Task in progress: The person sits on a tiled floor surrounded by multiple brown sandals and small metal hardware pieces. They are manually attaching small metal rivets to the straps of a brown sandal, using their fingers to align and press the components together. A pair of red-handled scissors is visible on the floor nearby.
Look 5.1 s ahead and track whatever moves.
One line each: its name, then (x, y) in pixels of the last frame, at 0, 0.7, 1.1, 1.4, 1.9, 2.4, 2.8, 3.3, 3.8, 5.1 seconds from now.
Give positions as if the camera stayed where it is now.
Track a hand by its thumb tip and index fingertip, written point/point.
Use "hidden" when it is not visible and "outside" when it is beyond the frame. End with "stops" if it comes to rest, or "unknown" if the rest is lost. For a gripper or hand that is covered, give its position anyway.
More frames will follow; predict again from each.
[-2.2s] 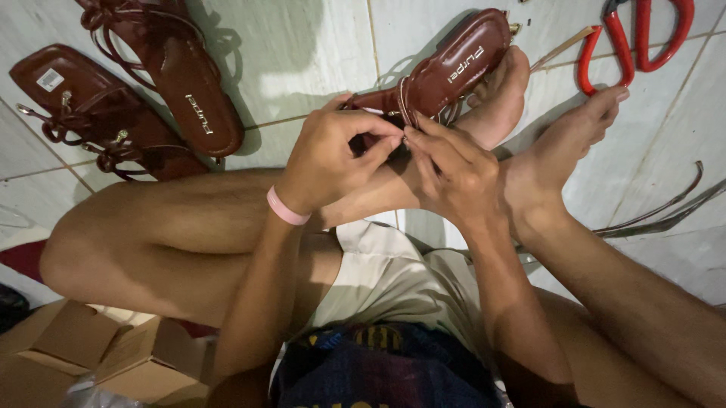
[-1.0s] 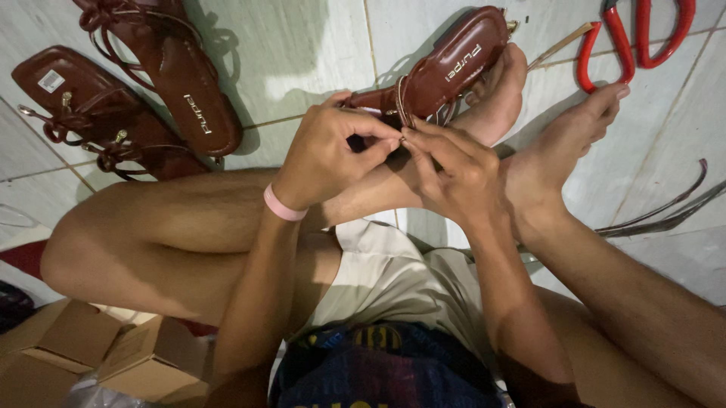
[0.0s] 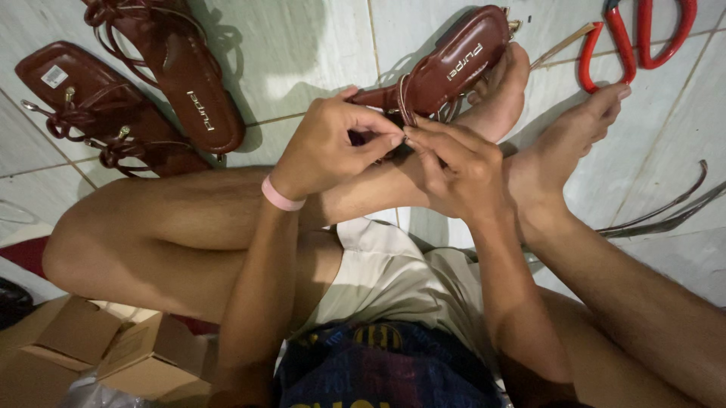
left hand: (396, 140)/(396, 142) (396, 142)/(394, 143) (401, 140)/(400, 142) (395, 141)/(396, 142) (399, 139)/(395, 141) (397, 139)/(393, 143) (397, 142)/(393, 147) (393, 142)/(394, 142) (395, 143)/(395, 139) (382, 116)/(385, 113)
right hand: (419, 140)/(414, 129) (429, 148)/(412, 130) (423, 143)/(413, 126) (423, 143)/(412, 127) (426, 145)/(411, 129) (427, 147)/(412, 128) (424, 143)/(413, 127) (419, 144)/(411, 128) (419, 139)/(412, 124) (419, 128)/(422, 113)

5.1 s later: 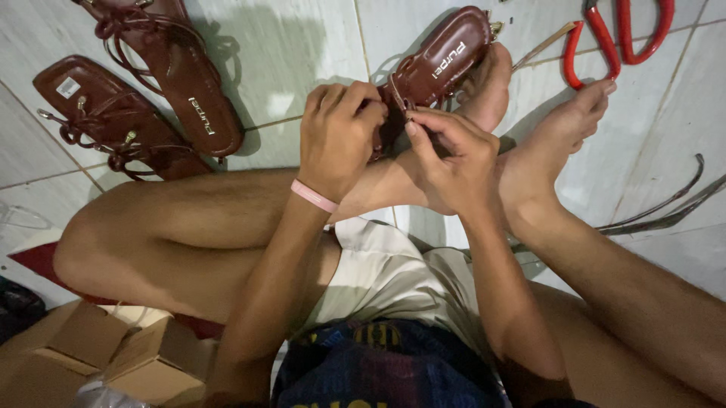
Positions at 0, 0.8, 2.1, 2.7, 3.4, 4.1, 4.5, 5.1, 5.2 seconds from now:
left hand: (377, 116)/(379, 113) (385, 130)/(384, 117) (384, 130)/(385, 116) (381, 125)/(381, 113) (389, 130)/(387, 116) (388, 129)/(392, 123) (387, 130)/(392, 125) stops
right hand: (411, 125)/(414, 111) (402, 130)/(406, 117) (402, 131)/(405, 120) (402, 132)/(405, 121) (402, 135)/(402, 125) (401, 140)/(404, 127) (400, 144)/(402, 129) stops

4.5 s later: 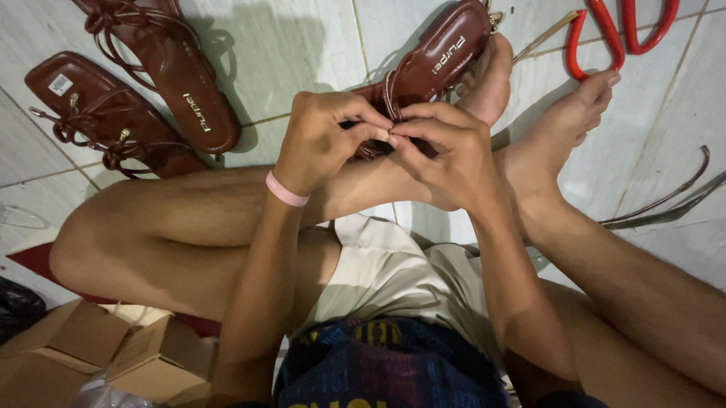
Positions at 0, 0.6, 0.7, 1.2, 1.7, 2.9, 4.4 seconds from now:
small gold metal end cap: (390, 131) (390, 135) (389, 134) (388, 133) (391, 130) (401, 115) (402, 118)
right hand: (396, 140)/(398, 125) (393, 147)/(395, 129) (394, 146)/(396, 127) (401, 143)/(396, 123) (403, 137)/(400, 119) (411, 125)/(409, 111) (410, 129)/(410, 119)

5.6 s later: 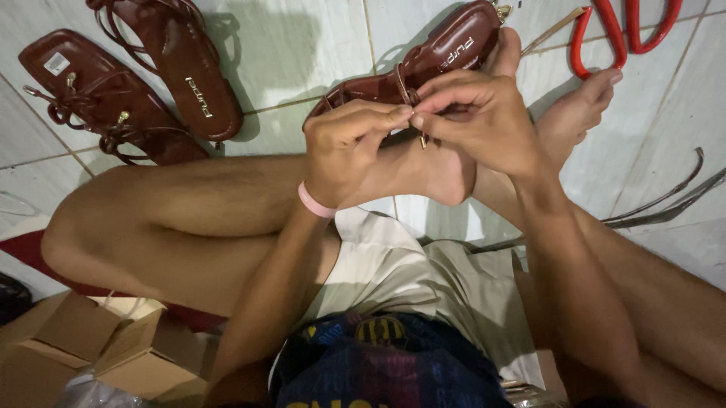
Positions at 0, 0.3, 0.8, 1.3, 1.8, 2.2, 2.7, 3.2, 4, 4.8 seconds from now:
small gold metal end cap: (411, 112) (394, 113) (406, 117) (405, 117) (412, 113) (418, 111) (419, 112) (417, 109) (415, 115) (399, 113)
left hand: (391, 116)/(403, 108) (383, 119)/(385, 104) (396, 125)/(397, 112) (401, 126)/(399, 112) (405, 121)/(406, 110) (407, 118)/(409, 109) (410, 118)/(411, 108) (403, 122)/(410, 112) (406, 117)/(408, 104) (401, 126)/(403, 104)
right hand: (420, 121)/(419, 112) (421, 121)/(420, 108) (417, 123)/(415, 112) (415, 127)/(412, 109) (418, 123)/(418, 105) (420, 124)/(434, 102) (424, 121)/(431, 109) (424, 122)/(426, 116) (418, 131)/(441, 92) (407, 147)/(408, 88)

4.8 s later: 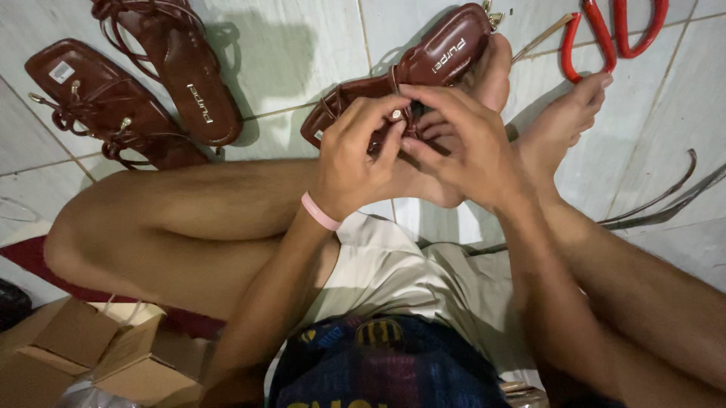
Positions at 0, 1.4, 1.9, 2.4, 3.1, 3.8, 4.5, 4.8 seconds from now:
small gold metal end cap: (396, 114) (372, 129) (372, 130) (371, 133) hidden hidden (380, 128) (382, 125)
left hand: (399, 127)/(400, 106) (385, 123)/(375, 122) (383, 126)/(374, 124) (383, 131)/(374, 129) (375, 129)/(371, 119) (369, 124)/(367, 118) (377, 130)/(376, 115) (378, 131)/(375, 116)
right hand: (405, 147)/(405, 90) (404, 143)/(415, 115) (411, 138)/(416, 133) (418, 147)/(417, 133) (379, 136)/(368, 100) (384, 135)/(389, 120) (391, 133)/(396, 124) (390, 129)/(396, 120)

